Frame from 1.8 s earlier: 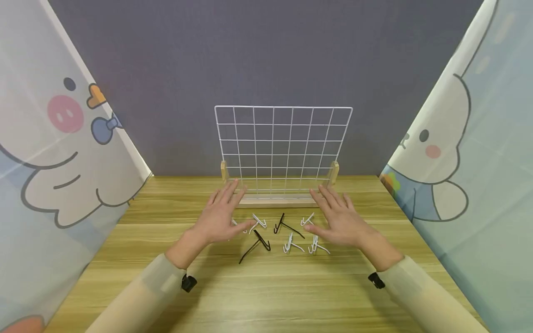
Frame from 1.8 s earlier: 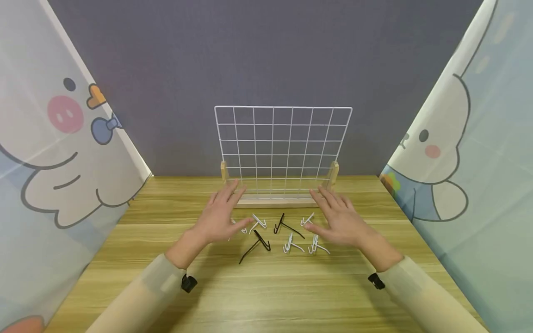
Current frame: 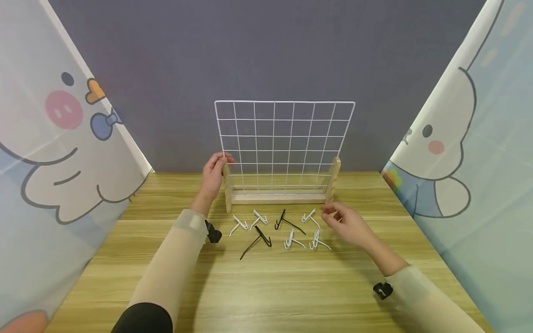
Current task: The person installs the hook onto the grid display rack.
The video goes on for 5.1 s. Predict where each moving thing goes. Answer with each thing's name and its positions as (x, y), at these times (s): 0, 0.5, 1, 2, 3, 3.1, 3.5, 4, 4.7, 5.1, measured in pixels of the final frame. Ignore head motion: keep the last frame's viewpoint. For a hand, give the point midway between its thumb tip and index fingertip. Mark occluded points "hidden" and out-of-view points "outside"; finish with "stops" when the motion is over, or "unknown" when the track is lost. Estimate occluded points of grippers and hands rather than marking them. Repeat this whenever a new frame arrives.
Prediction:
white metal hook: (318, 240) (318, 240) (318, 240) (318, 241) (319, 240) (319, 240) (319, 240) (320, 236) (323, 228) (321, 224)
right hand: (324, 216) (328, 241) (324, 247) (323, 247) (324, 247) (324, 246) (325, 247) (324, 243) (327, 238) (324, 234)

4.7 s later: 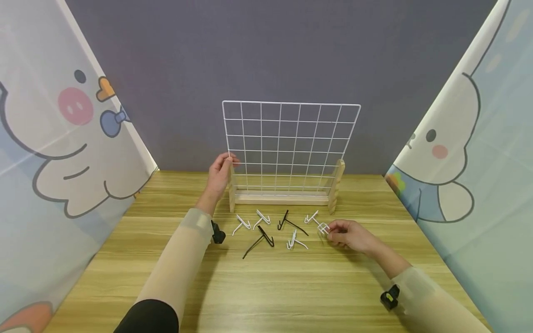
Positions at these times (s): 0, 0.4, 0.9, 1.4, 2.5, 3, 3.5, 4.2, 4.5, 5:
white metal hook: (325, 229) (323, 226) (320, 220) (317, 211) (301, 192) (297, 184) (292, 167) (289, 150) (284, 141) (274, 132)
right hand: (329, 240) (325, 235) (323, 228) (320, 221) (303, 202) (298, 194) (291, 176) (288, 157) (282, 148) (271, 138)

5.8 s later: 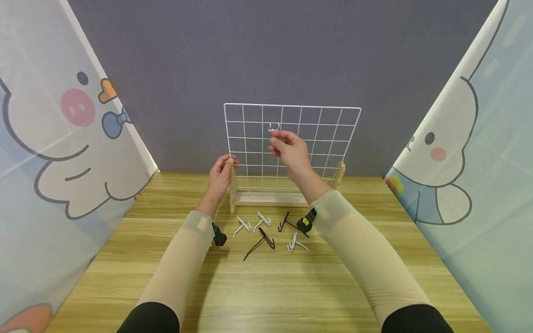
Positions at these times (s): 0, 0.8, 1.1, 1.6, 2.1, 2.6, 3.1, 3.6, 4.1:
right hand: (270, 135) (266, 132) (267, 132) (267, 132) (270, 134) (280, 145) (295, 181) (313, 205) (323, 217)

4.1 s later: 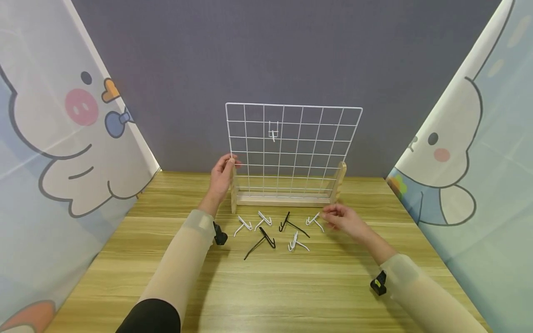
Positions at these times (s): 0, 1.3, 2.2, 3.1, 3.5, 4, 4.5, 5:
white metal hook: (315, 220) (315, 220) (316, 222) (316, 222) (316, 221) (316, 221) (321, 214) (321, 206)
right hand: (324, 217) (321, 230) (322, 230) (320, 230) (320, 230) (320, 228) (325, 223) (324, 215)

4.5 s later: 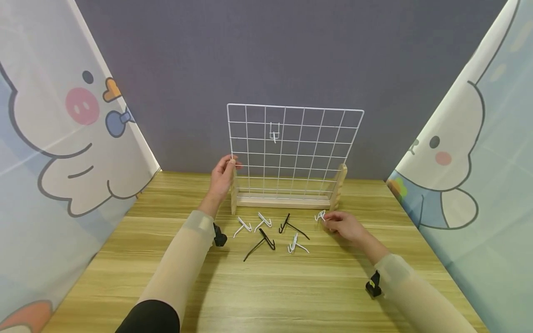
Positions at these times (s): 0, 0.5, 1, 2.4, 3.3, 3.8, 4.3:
white metal hook: (321, 216) (321, 208) (319, 203) (325, 170) (331, 147) (332, 141) (332, 132)
right hand: (325, 225) (324, 217) (322, 210) (327, 178) (332, 155) (332, 148) (331, 139)

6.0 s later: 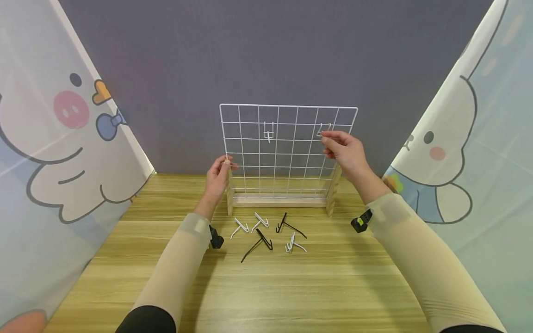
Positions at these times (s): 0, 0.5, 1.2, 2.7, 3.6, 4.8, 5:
right hand: (324, 135) (328, 134) (331, 156) (295, 222) (291, 228) stops

